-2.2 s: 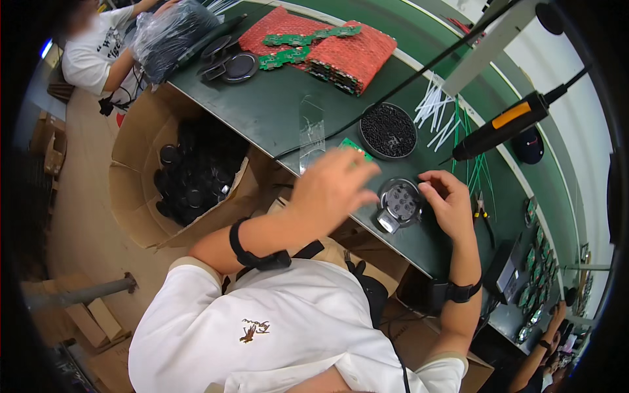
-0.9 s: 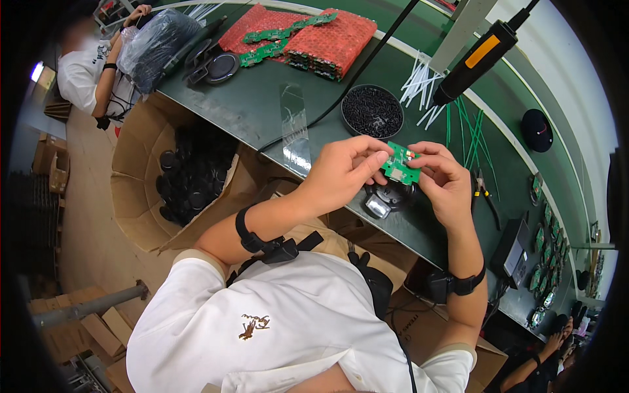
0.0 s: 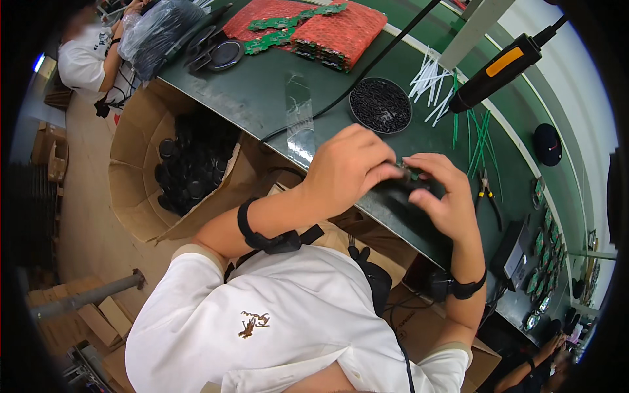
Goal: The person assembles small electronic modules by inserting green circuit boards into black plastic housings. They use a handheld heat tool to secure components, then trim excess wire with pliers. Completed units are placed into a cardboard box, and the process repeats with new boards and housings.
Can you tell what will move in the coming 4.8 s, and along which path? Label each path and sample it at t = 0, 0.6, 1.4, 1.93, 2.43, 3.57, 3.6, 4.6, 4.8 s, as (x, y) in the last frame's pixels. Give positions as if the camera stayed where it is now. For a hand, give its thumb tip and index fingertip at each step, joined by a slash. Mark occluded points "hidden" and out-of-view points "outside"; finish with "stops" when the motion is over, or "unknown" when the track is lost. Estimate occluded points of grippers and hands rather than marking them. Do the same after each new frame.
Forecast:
green circuit board: (414, 173) hidden hidden hidden hidden hidden hidden hidden (405, 162)
left hand: (389, 173)/(392, 155) (398, 175)/(406, 144) (398, 176)/(404, 155) (398, 175)/(407, 156) (399, 177)/(411, 158) (400, 179)/(409, 160) (400, 179)/(409, 160) (401, 188)/(407, 165) (393, 190)/(402, 171)
right hand: (406, 187)/(410, 162) (409, 179)/(410, 161) (411, 180)/(411, 161) (408, 181)/(411, 160) (410, 182)/(412, 163) (414, 179)/(418, 167) (414, 179)/(418, 167) (411, 181)/(426, 176) (408, 190)/(419, 177)

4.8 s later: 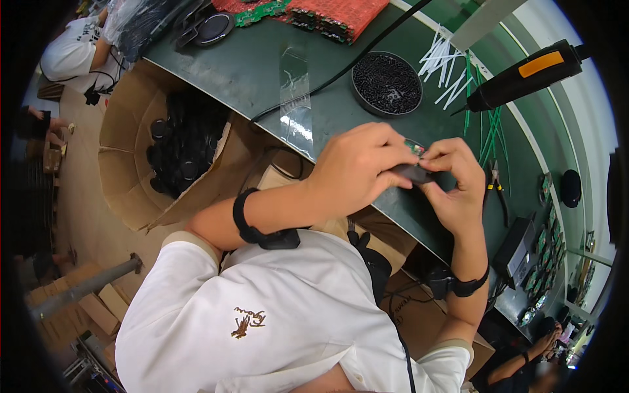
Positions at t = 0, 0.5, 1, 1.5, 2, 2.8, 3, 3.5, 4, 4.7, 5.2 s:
green circuit board: (414, 148) (400, 171) (408, 173) stops
round black plastic housing: (414, 172) (398, 175) (405, 175) (405, 178) (405, 178) (405, 178) (405, 178) (406, 180) stops
black and orange electric screwdriver: (525, 76) (525, 76) (525, 76) (525, 76) (542, 130) (538, 158) (534, 156) (524, 145) (520, 135) (510, 145) hidden
left hand: (398, 178)/(409, 157) (378, 213)/(395, 176) (389, 193)/(401, 170) (382, 86)/(380, 81) (398, 129)/(405, 124) (401, 157)/(411, 146) (402, 158)/(410, 145) (400, 161)/(415, 139) (402, 166)/(413, 141) (402, 171)/(410, 144) (389, 164)/(404, 142)
right hand: (415, 179)/(428, 165) (416, 168)/(417, 156) (422, 169)/(423, 156) (478, 107)/(499, 90) (510, 111)/(507, 81) (491, 109)/(501, 94) (490, 110)/(500, 94) (469, 102)/(487, 89) (455, 94)/(474, 83) (444, 108)/(461, 102) (435, 142)/(462, 139)

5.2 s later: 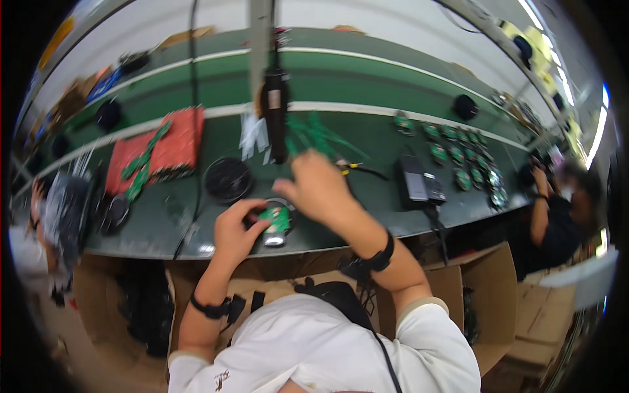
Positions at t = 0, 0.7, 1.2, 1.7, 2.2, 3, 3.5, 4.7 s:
green circuit board: (276, 219) (463, 165) (493, 163) hidden hidden hidden hidden hidden
round black plastic housing: (276, 222) (463, 167) (493, 165) hidden hidden hidden hidden hidden
navy round speaker body: hidden hidden hidden (122, 108) (122, 108) (122, 108) (137, 103) (252, 208)
white cable tie: hidden hidden hidden hidden hidden (138, 84) (151, 80) (328, 197)
left hand: (267, 224)/(263, 204) (264, 233)/(267, 225) (267, 229)/(270, 224) (276, 230)/(276, 223) (280, 228)/(278, 223) (124, 120)/(124, 116) (140, 113)/(136, 99) (291, 232)/(284, 217)
right hand: (280, 188)/(297, 169) (473, 170)/(474, 168) (493, 162)/(499, 161) (493, 158)/(491, 157) (486, 134)/(483, 129) (339, 216)/(344, 219) (342, 218)/(346, 221) (304, 212)/(303, 206)

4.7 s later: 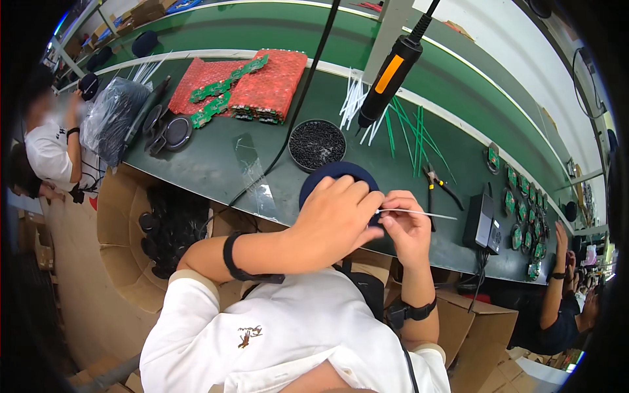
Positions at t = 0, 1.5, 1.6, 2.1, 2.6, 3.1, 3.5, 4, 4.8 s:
navy round speaker body: (339, 193) (342, 187) (342, 185) (344, 200) (344, 201) (460, 121) (468, 94) (456, 90) (456, 90)
white cable tie: (417, 212) (407, 215) (424, 223) (349, 145) (360, 98) hidden hidden hidden hidden
black and yellow cutting pliers: (436, 184) (393, 224) (391, 224) (422, 197) stops
round black plastic housing: (177, 132) (177, 132) (177, 132) (177, 132) (177, 132) (177, 132) (177, 132) (174, 116) (385, 212)
left hand: (367, 229)/(369, 214) (376, 219)/(380, 205) (380, 210)/(379, 204) (326, 170)/(323, 166) (345, 113)/(339, 102) (332, 208)/(337, 197) (228, 157)/(223, 148) (159, 124)/(158, 123) (208, 127)/(196, 109)
right hand: (385, 213)/(386, 206) (386, 226)/(392, 214) (385, 226)/(391, 215) (381, 242)/(398, 207) (356, 239)/(370, 215) (470, 147)/(485, 133) (474, 98)/(486, 96) (507, 130)/(511, 123) (406, 206)/(415, 187)

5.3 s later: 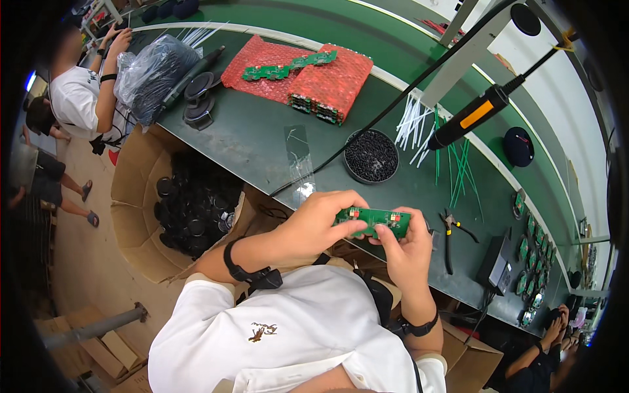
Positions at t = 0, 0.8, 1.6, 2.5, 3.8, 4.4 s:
green circuit board: (391, 223) (439, 231) (428, 249) (416, 235) hidden hidden
green circuit board: (354, 220) (301, 132) (293, 134) stops
left hand: (362, 235)/(365, 212) (303, 121)/(302, 106) (398, 258)/(408, 229) (392, 255)/(418, 216) (398, 242)/(407, 229) (397, 240)/(410, 227)
right hand: (377, 227)/(387, 211) (442, 233)/(437, 224) (430, 249)/(429, 242) (419, 241)/(426, 227) (408, 245)/(417, 232) (409, 245)/(417, 234)

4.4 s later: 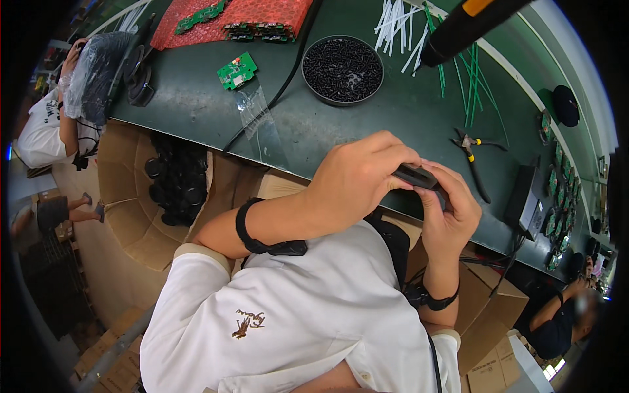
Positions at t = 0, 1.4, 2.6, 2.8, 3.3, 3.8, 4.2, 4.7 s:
round black plastic housing: (420, 180) (420, 169) (414, 178) (399, 170) (397, 171) (392, 170) stops
left hand: (399, 180)/(414, 160) (405, 173)/(407, 157) (396, 183)/(409, 162) (376, 190)/(395, 168) (375, 217)/(394, 174) stops
right hand: (417, 183)/(426, 168) (420, 175)/(426, 159) (413, 181)/(419, 166) (405, 197)/(405, 175) (401, 182)/(417, 159) (398, 184)/(411, 163) (398, 183)/(412, 164) (400, 181)/(412, 156)

